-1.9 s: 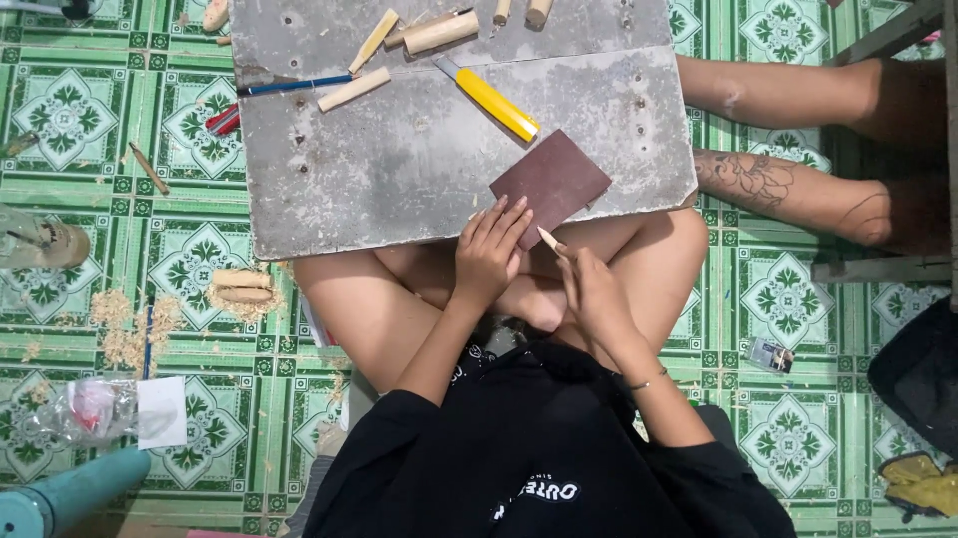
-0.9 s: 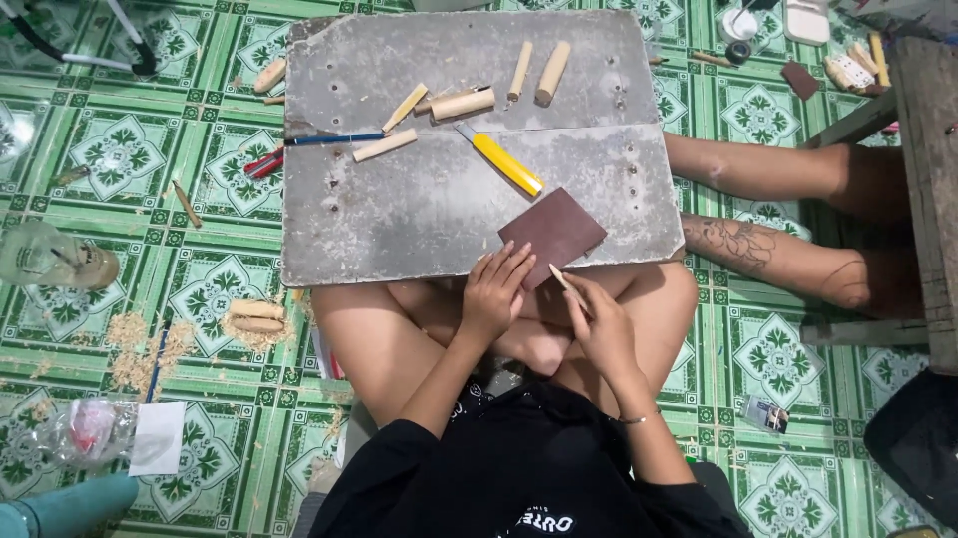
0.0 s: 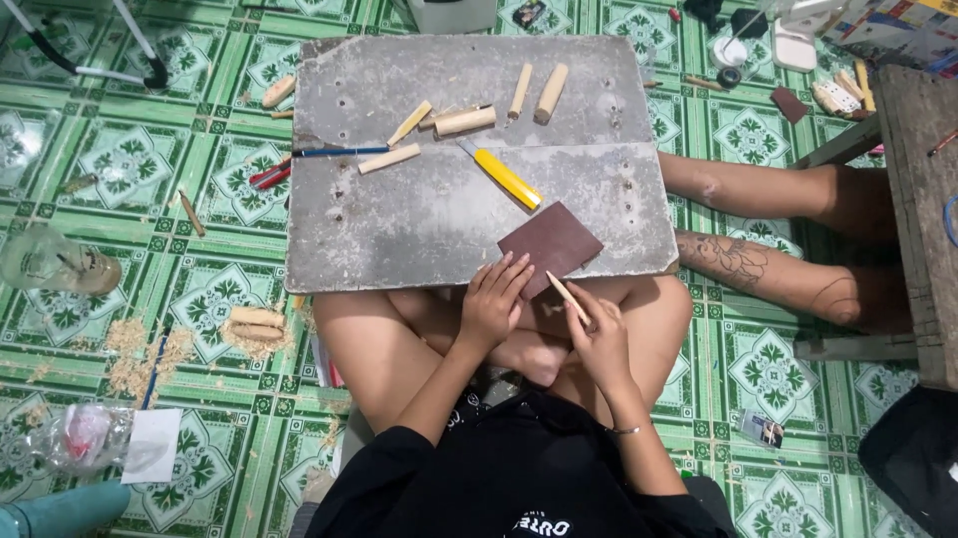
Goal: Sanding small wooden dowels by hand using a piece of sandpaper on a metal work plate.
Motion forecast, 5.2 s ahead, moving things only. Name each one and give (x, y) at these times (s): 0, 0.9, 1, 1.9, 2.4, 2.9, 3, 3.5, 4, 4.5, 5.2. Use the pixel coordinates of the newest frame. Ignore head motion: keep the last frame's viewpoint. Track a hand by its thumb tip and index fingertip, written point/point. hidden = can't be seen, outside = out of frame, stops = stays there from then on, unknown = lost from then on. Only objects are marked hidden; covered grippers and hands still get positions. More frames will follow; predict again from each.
right hand: (568, 308)/(568, 288) (561, 309)/(558, 300) (568, 300)/(567, 294) (565, 300)/(570, 292) (559, 301)/(560, 291) (559, 309)/(560, 294) (562, 307)/(564, 295) (563, 304)/(562, 295) (565, 298)/(561, 296) (564, 305)/(564, 298) (555, 311)/(554, 301)

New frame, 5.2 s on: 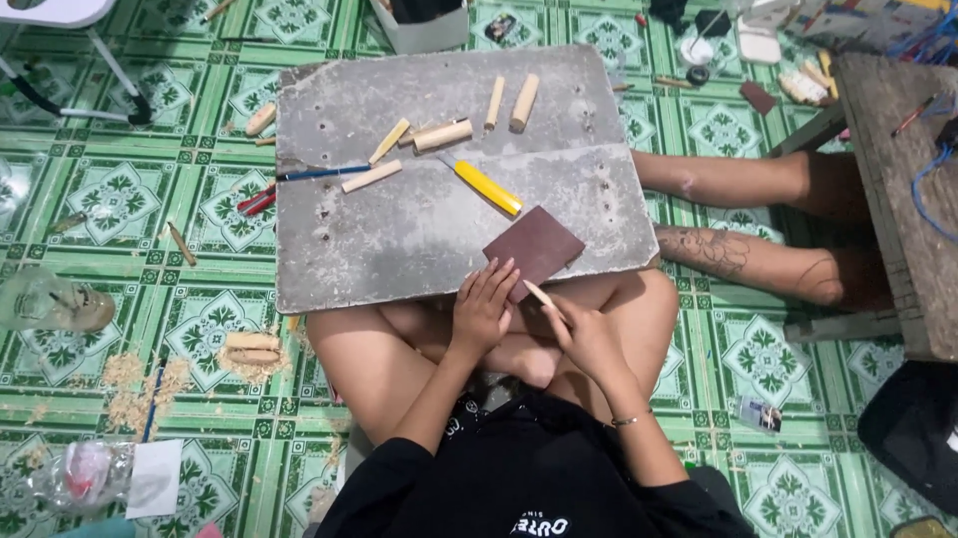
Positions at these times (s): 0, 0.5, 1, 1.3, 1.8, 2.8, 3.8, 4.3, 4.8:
small pointed wooden dowel: (540, 296) (553, 283) (561, 278) (558, 280) (563, 286) (565, 282) (547, 286) (546, 280) (533, 289)
right hand: (544, 311)/(543, 301) (560, 300)/(562, 288) (566, 296)/(570, 287) (566, 299)/(569, 290) (562, 292)/(551, 288) (566, 295)/(564, 273) (552, 300)/(545, 284) (548, 296)/(544, 283) (538, 303)/(534, 294)

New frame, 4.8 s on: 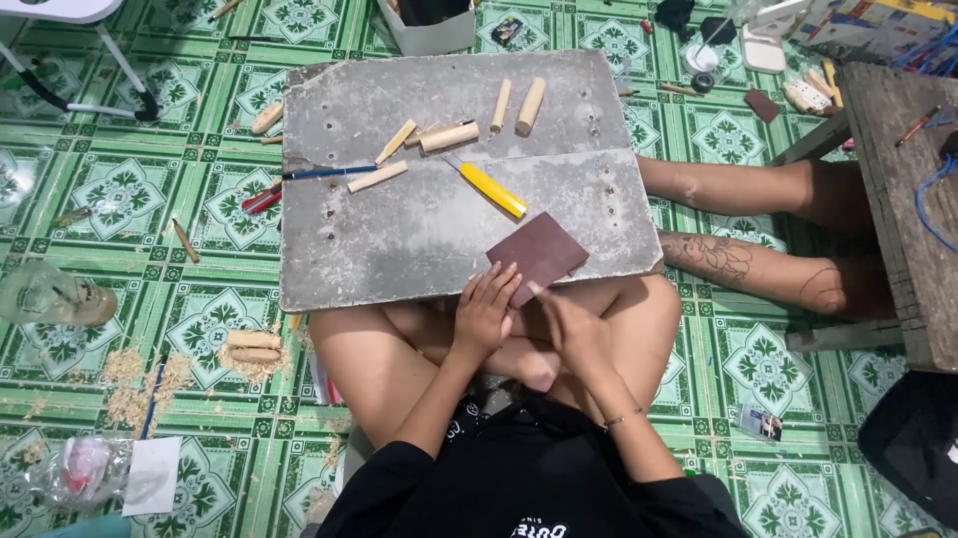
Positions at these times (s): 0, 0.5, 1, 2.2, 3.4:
right hand: (543, 306)/(540, 297) (682, 274)/(670, 256) (662, 389)/(795, 376) (553, 300)/(554, 294) (552, 304)/(556, 296)

